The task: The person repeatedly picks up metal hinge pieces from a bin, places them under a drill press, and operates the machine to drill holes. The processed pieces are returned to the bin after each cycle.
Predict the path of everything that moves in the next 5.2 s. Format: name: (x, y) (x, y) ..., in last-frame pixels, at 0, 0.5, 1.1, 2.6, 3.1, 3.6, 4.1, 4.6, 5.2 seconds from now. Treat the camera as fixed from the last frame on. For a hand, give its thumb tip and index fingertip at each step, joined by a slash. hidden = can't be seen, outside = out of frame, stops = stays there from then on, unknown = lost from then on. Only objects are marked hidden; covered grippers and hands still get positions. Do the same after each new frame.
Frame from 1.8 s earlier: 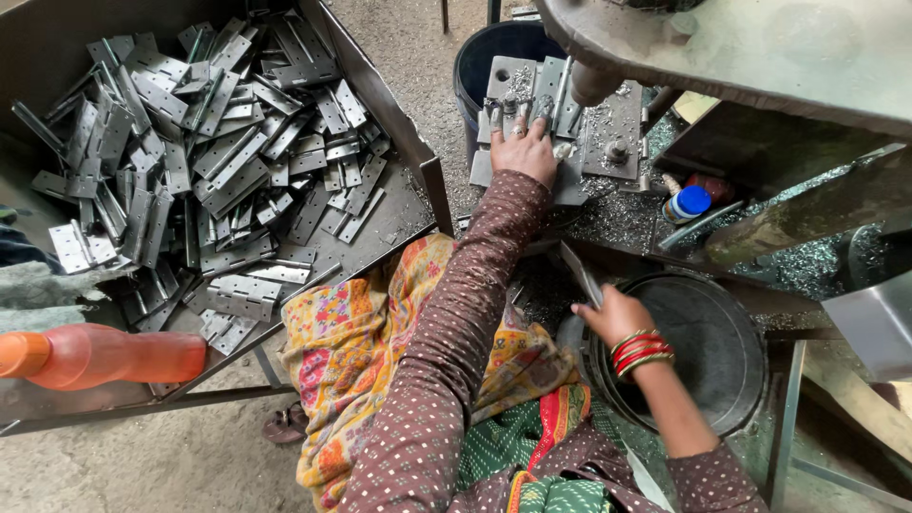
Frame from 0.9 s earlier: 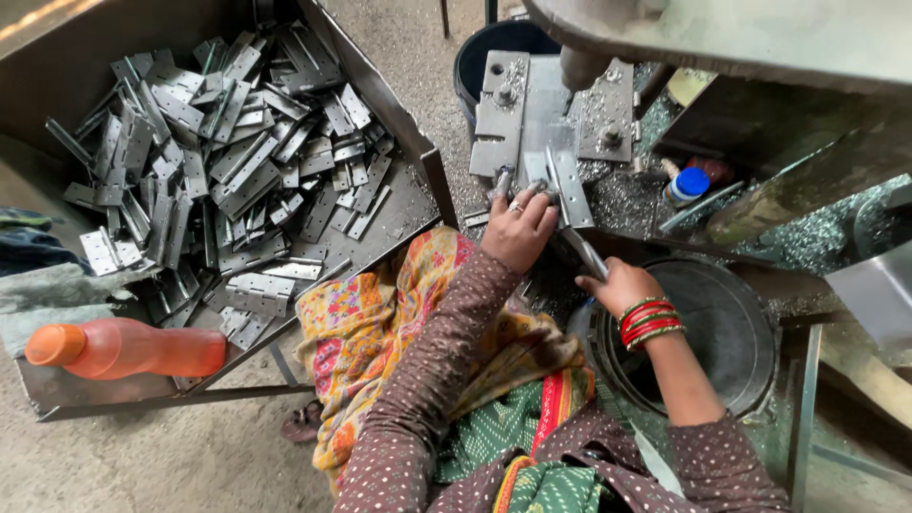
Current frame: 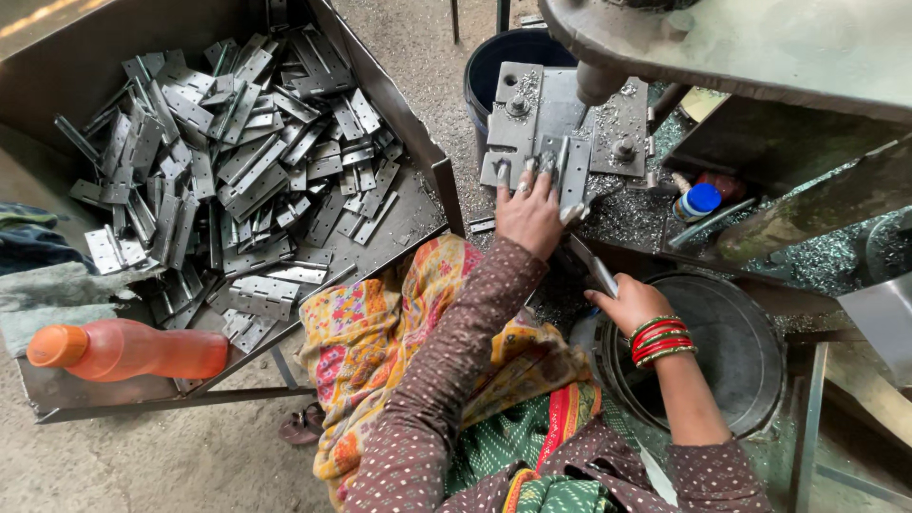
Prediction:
steel hinge: (560, 168) (561, 152) (562, 147) (565, 93) (565, 94) (565, 94) (565, 94) (565, 94) (569, 81)
steel hinge: hidden hidden hidden hidden hidden (304, 208) (408, 204) (561, 161) (562, 153)
metal drill press lever: (594, 266) (592, 281) (587, 285) (589, 287) (625, 266) (635, 274) (606, 269) (594, 267) (593, 281)
left hand: (573, 204)/(549, 186) (563, 179)/(549, 171) (559, 184)/(549, 173) (565, 148)/(561, 142) (386, 202)/(372, 179) (322, 200)/(322, 197) (403, 240)/(403, 223) (564, 206)/(566, 182) (550, 199)/(547, 187)
right hand: (588, 294)/(616, 296) (584, 308)/(605, 306) (578, 310)/(600, 308) (579, 307)/(606, 308) (613, 295)/(645, 305) (622, 302)/(650, 308) (601, 298)/(627, 299) (589, 297)/(619, 297) (587, 309)/(610, 310)

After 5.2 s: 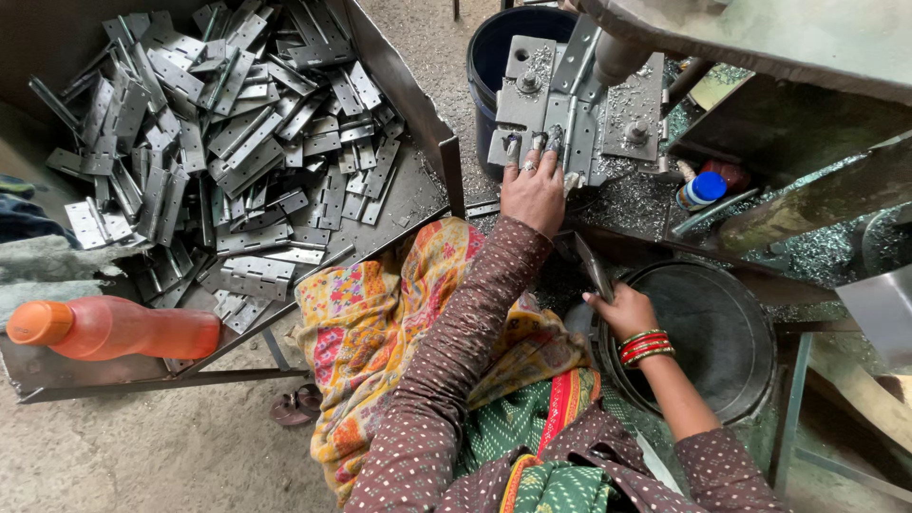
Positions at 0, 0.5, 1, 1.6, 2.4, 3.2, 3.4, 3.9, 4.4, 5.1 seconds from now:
steel hinge: (570, 135) (570, 133) (572, 116) (578, 93) (578, 76) (541, 138) (542, 139) (572, 134) (570, 122) (578, 93)
left hand: (556, 183)/(553, 170) (558, 183)/(554, 172) (561, 157)/(557, 153) (577, 141)/(566, 141) (559, 129)/(557, 132) (575, 160)/(577, 136) (562, 155)/(539, 124) (567, 171)/(560, 158) (563, 161)/(557, 148) (572, 138)/(569, 124)

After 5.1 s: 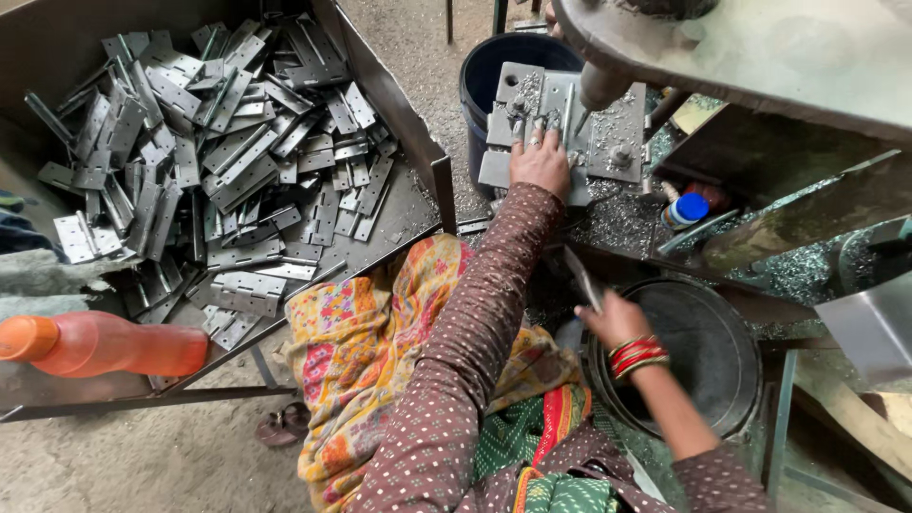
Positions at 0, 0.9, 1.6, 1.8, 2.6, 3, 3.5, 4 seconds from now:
steel hinge: (566, 117) (565, 100) (565, 100) (565, 100) (565, 100) (565, 100) (569, 83) (569, 82)
steel hinge: (237, 151) (237, 151) (223, 161) (259, 179) (551, 185) (554, 180) (562, 159) (562, 156)
metal drill press lever: (583, 279) (591, 279) (647, 274) (642, 272) (587, 273) stops
left hand: (561, 160)/(557, 146) (551, 170)/(544, 151) (273, 188)/(255, 143) (286, 192)/(288, 182) (555, 218)/(557, 199) (558, 224)/(554, 204) (554, 200)/(550, 194) (553, 199)/(550, 193)
right hand: (578, 310)/(603, 307) (581, 305)/(608, 303) (624, 287)/(649, 300) (618, 283)/(642, 297) (584, 299)/(608, 305) stops

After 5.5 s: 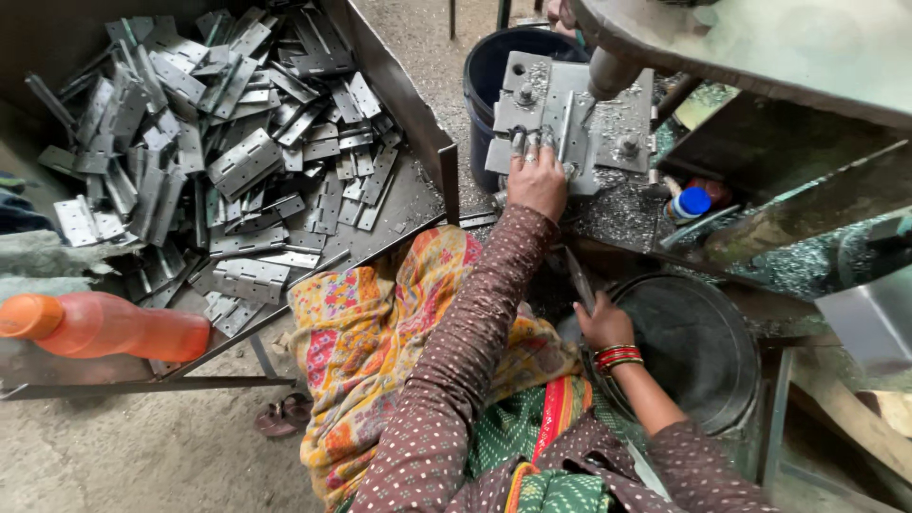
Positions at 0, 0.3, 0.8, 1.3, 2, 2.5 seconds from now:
steel hinge: (566, 128) (570, 117) (570, 104) (568, 97) (556, 157) (562, 168)
metal drill press lever: (580, 281) (590, 264) (590, 264) (586, 274) (583, 267) (584, 266)
left hand: (553, 167)/(548, 162) (559, 163)/(557, 157) (559, 156)/(558, 146) (555, 146)/(553, 144) (588, 181)/(580, 178) (566, 200)/(545, 175)
right hand: (569, 300)/(591, 301) (582, 294)/(607, 291) (582, 296)/(608, 295) (579, 301)/(602, 306) (578, 294)/(601, 297) (578, 293)/(602, 297)

